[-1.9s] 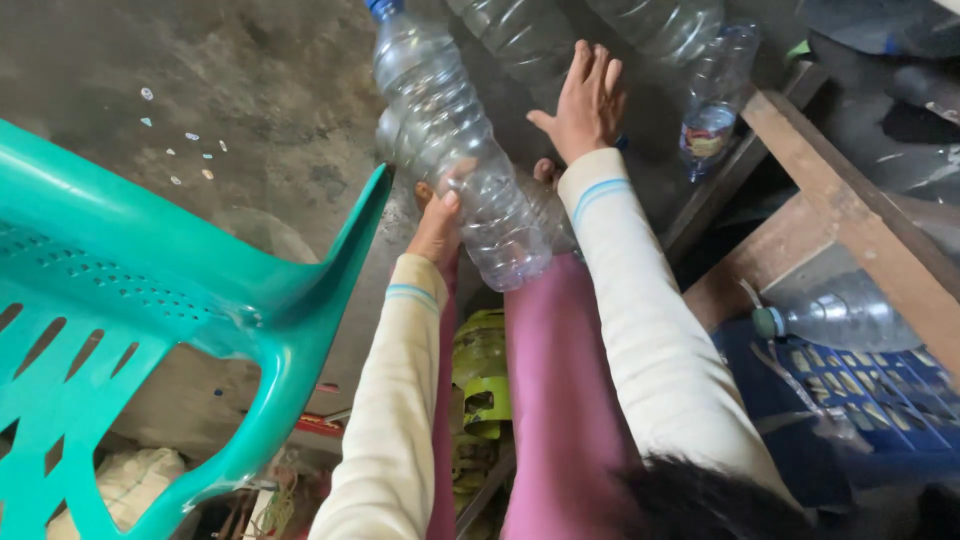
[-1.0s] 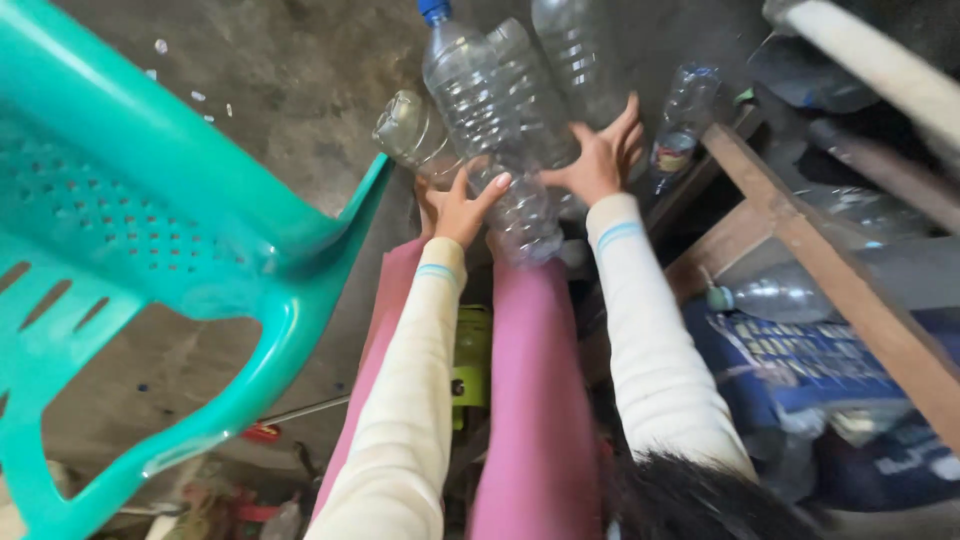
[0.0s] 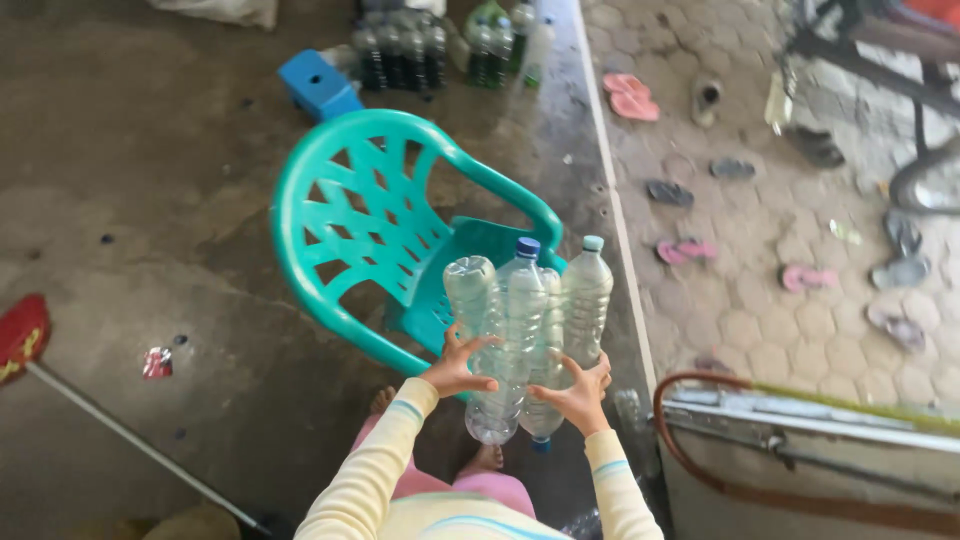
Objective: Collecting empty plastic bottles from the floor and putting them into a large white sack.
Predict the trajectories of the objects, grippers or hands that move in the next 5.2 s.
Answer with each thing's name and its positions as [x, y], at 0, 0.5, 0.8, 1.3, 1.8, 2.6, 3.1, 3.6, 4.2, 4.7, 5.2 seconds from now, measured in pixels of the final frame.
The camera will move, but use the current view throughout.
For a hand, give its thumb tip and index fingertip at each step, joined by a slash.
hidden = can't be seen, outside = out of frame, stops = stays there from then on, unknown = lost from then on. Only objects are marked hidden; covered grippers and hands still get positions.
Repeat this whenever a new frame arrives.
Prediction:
bunch of large clear plastic bottles: [528, 333] [261, 244] [146, 189] [19, 82] outside outside outside outside outside outside outside
large white sack: [218, 9] [218, 9] [218, 9] [218, 9] [218, 9] [218, 9] [218, 9] [218, 9] [218, 9] outside outside
left hand: [496, 391]/[498, 339] [208, 317]/[214, 266] [76, 247]/[97, 207] outside outside outside outside outside outside outside outside
right hand: [530, 392]/[560, 360] [277, 300]/[301, 253] [169, 235]/[193, 187] [57, 120]/[71, 79] outside outside outside outside outside outside outside

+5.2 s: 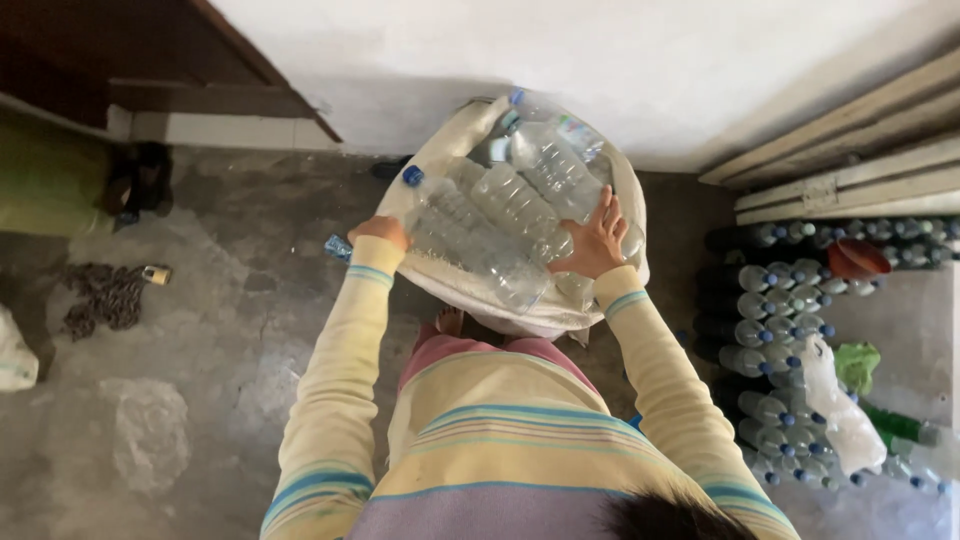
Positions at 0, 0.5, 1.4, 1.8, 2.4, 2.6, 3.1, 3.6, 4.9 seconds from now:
bunch of large clear plastic bottles: [513, 210] [469, 228] [480, 230] [480, 230] [480, 230] [507, 193] [494, 172] [467, 179] [467, 179]
large white sack: [510, 222] [494, 227] [498, 227] [522, 224] [530, 221] [522, 225] [522, 225] [522, 225] [536, 241]
clear bottle with light blue and green label: [558, 127] [558, 127] [558, 127] [558, 127] [558, 127] [558, 127] [558, 127] [560, 120] [536, 166]
left hand: [413, 241]/[394, 231] [377, 257]/[333, 238] [397, 331]/[394, 323] [415, 289]/[409, 291] [528, 243]/[522, 211] [546, 226]/[541, 216] [558, 161]/[558, 161] [570, 148]/[571, 131] [419, 185]/[408, 168]
right hand: [551, 273]/[560, 225] [508, 274]/[504, 211] [603, 214]/[600, 204] [648, 230]/[659, 209] [663, 200]/[659, 189] [639, 175]/[635, 164] [586, 121]/[600, 120] [577, 118]/[585, 130] [559, 174]/[564, 134]

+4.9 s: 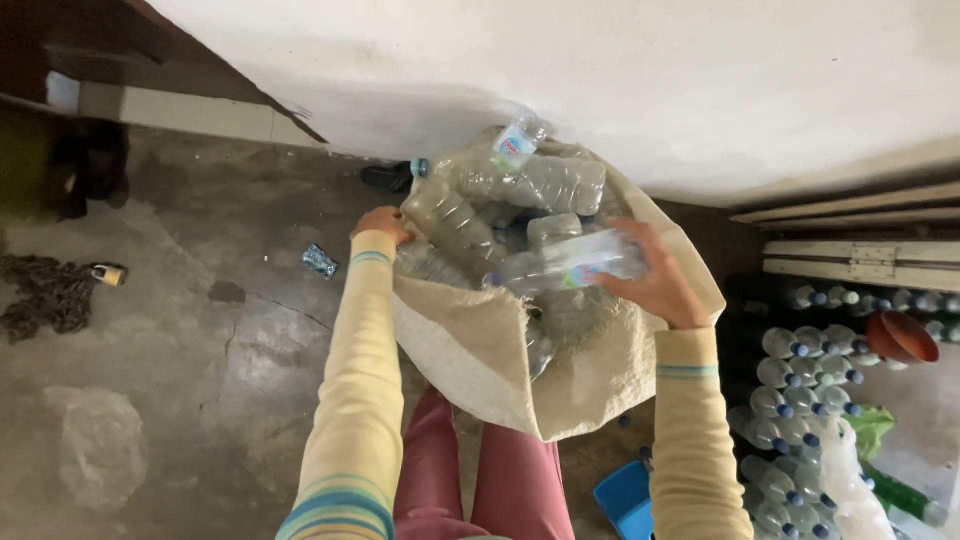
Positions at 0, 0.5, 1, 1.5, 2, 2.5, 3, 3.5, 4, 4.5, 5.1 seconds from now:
bunch of large clear plastic bottles: [473, 225] [459, 240] [555, 204] [555, 204] [555, 204] [555, 204] [555, 204] hidden hidden hidden hidden
large white sack: [547, 293] [539, 286] [505, 276] [489, 278] [556, 226] [560, 223] [560, 223] [560, 223] [560, 223] hidden hidden
clear bottle with light blue and green label: [570, 264] [623, 249] [623, 249] [623, 249] [623, 249] [623, 249] [623, 249] [623, 249] hidden hidden hidden
left hand: [415, 233]/[403, 207] [392, 223]/[360, 197] [312, 159]/[304, 153] [338, 173]/[322, 174] [366, 49]/[351, 44] [563, 276]/[565, 226] [561, 482]/[608, 472] outside outside outside outside
right hand: [599, 278]/[612, 224] [529, 218]/[539, 152] [525, 241]/[511, 204] [632, 242]/[649, 226] [803, 164]/[819, 156] [621, 301]/[667, 268] [572, 517]/[629, 509] outside outside outside outside

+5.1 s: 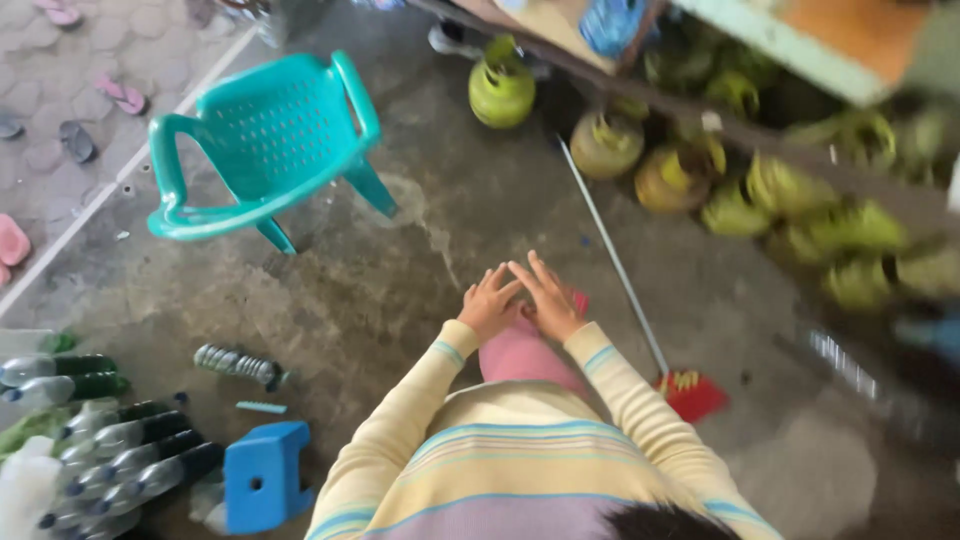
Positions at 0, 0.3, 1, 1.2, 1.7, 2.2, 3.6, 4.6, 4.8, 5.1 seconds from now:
small Aqua-labelled bottle: hidden hidden [375, 2] [375, 2] [375, 2] [375, 2] [348, 23] outside outside outside
left hand: [517, 320]/[524, 299] [481, 183]/[478, 148] outside outside outside outside [360, 16]/[346, 29] outside outside [289, 7]/[311, 4]
right hand: [524, 305]/[513, 265] [489, 168]/[468, 123] outside outside outside outside [358, 23]/[360, 23] outside outside outside

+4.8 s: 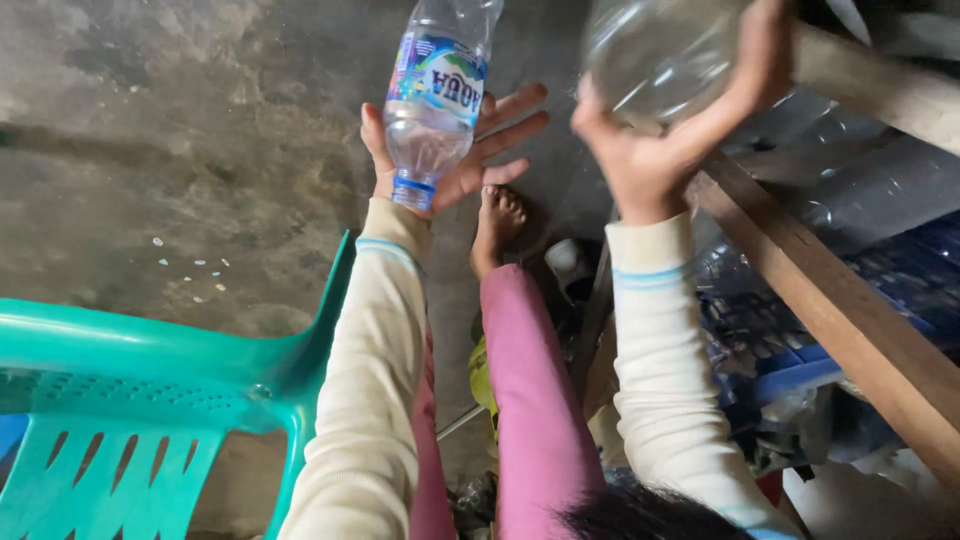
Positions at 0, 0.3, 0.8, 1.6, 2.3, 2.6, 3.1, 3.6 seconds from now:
small Aqua-labelled bottle: [439, 87] [405, 115] [301, 158] [249, 95] [334, 216] [302, 356] outside outside
large clear bottle with blue cap: [665, 52] [507, 109] [391, 121] [175, 72] [257, 186] [206, 346] outside outside
pair of large clear bottles with dark caps: hidden hidden hidden hidden [470, 79] [378, 212] outside outside
left hand: [357, 105]/[497, 96] [332, 164]/[429, 123] [302, 232]/[368, 175] [313, 129]/[284, 112] [368, 253]/[356, 221] [371, 445]/[327, 377] outside outside
right hand: [578, 96]/[751, 38] [481, 240]/[520, 209] outside outside [428, 159]/[449, 128] [411, 325]/[438, 255] outside outside

